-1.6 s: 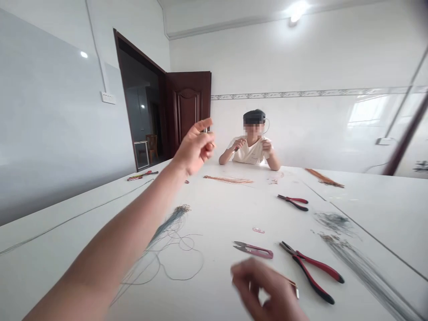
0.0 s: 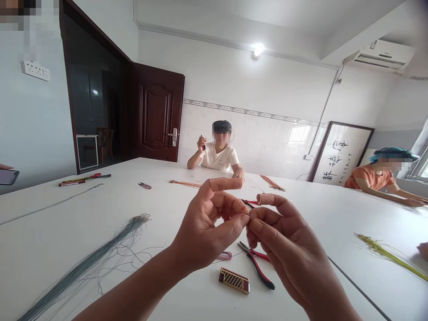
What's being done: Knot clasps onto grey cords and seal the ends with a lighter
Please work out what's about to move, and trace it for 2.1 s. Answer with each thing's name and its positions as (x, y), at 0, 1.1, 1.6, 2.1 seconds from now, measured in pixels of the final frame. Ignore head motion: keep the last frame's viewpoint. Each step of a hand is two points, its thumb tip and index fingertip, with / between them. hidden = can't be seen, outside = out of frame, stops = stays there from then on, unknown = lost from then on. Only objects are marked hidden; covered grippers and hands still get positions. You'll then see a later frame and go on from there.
single grey cord: (248, 223) (250, 218) (198, 239) outside
left hand: (247, 216)/(239, 186) (251, 216)/(246, 193) (181, 216)/(176, 200) (232, 271)/(225, 244)

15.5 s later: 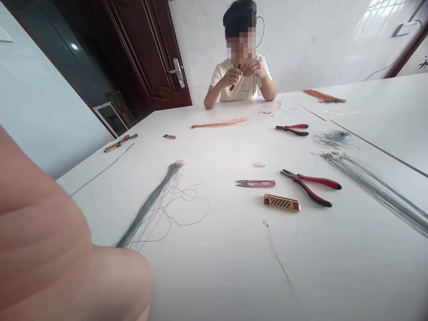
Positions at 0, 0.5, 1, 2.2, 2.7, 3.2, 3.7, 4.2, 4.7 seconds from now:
single grey cord: (282, 266) (282, 266) (282, 266) (296, 251) (250, 252) (250, 252) (248, 263) (272, 253) (298, 257)

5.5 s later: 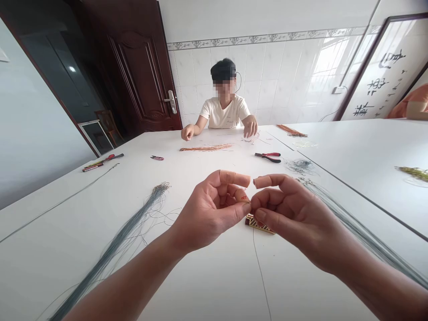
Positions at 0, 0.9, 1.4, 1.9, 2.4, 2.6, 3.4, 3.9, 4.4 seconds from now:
single grey cord: (260, 269) (269, 268) (270, 271) (270, 270) (270, 270) (271, 271) (269, 271) (266, 272) (270, 274)
small gold clasp: (247, 202) (252, 206) (250, 203) (251, 203) (254, 205) (254, 205) (252, 201) (252, 201) (257, 207)
left hand: (251, 205)/(248, 185) (255, 209)/(256, 188) (257, 208)/(252, 184) (255, 201)/(248, 181) (260, 208)/(252, 185) (258, 204)/(251, 184) (256, 200)/(245, 180) (254, 200)/(244, 180) (260, 207)/(252, 184)
right hand: (256, 207)/(256, 189) (258, 206)/(259, 193) (263, 203)/(264, 194) (270, 202)/(274, 200) (263, 208)/(267, 205) (267, 206)/(271, 200) (266, 209)/(272, 195) (265, 215)/(266, 196) (265, 209)/(268, 199)

